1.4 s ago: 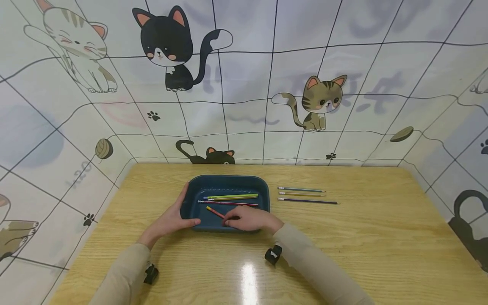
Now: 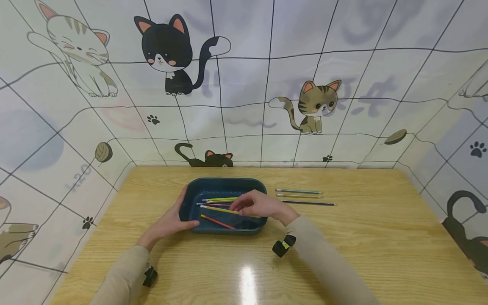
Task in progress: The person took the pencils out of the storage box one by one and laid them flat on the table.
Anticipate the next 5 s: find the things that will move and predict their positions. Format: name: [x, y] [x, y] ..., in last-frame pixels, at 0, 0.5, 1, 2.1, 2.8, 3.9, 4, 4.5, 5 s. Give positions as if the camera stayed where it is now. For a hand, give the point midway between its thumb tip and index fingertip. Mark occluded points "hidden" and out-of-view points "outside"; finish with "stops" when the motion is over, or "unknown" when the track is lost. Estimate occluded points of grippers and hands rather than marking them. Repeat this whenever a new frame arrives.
yellow pencil with white eraser: [229, 212] [242, 201] [264, 203] [299, 209] [303, 209] stops
right hand: [238, 212] [253, 203] [274, 205] [307, 210] [313, 209] [314, 209] [315, 209] [313, 206] [300, 208]

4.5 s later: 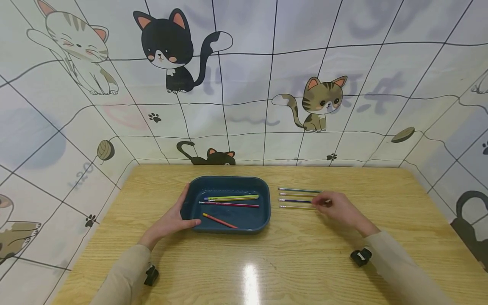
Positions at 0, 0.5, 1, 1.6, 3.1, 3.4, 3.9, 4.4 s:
right hand: [317, 206] [304, 208] [288, 208] [270, 210] [231, 220] [231, 223] stops

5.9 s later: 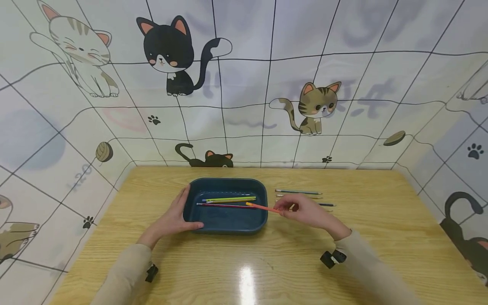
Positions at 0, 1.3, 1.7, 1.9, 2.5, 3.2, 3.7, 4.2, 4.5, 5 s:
orange pencil with yellow cap: [272, 210] [303, 215] [305, 215] [304, 215] [304, 215] [303, 215] [304, 221] [305, 222] [305, 222] [304, 217]
right hand: [281, 212] [311, 217] [311, 216] [311, 216] [310, 216] [309, 216] [311, 216] [323, 220] [325, 222] [324, 218]

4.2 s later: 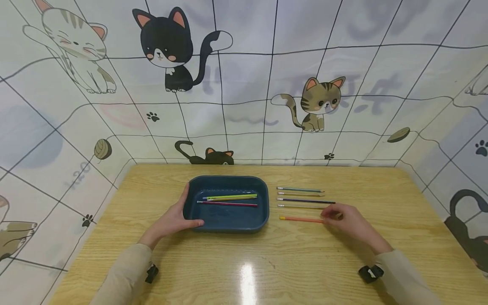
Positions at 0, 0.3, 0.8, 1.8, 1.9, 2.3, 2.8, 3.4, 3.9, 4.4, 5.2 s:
right hand: [325, 218] [327, 221] [326, 217] [322, 210] [320, 209] [304, 203] [281, 199] [254, 197] [238, 200] [231, 201] [234, 204]

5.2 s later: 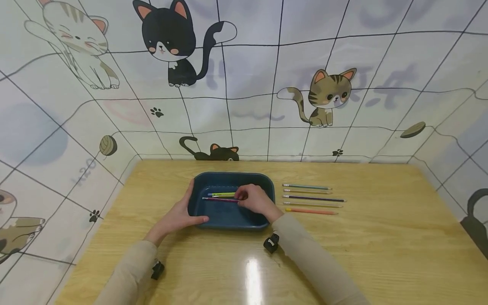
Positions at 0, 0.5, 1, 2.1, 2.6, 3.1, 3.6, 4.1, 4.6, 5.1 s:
dark red striped pencil: [232, 200] [232, 203] [231, 203] [232, 195] [249, 197] [267, 201] [283, 208] [306, 212] [319, 218] [315, 219]
right hand: [239, 202] [241, 204] [237, 204] [243, 197] [262, 200] [280, 204] [298, 211] [319, 215] [333, 220] [328, 222]

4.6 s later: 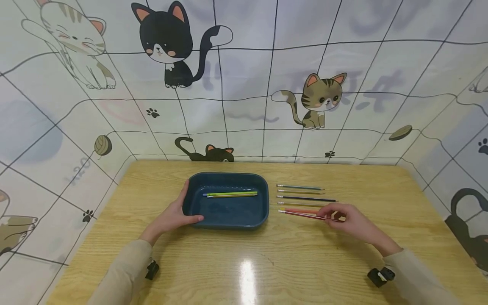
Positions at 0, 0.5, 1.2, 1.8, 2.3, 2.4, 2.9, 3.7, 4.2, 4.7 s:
right hand: [324, 219] [320, 220] [320, 219] [320, 219] [319, 218] [318, 217] [313, 216] [287, 205] [264, 198] [249, 196]

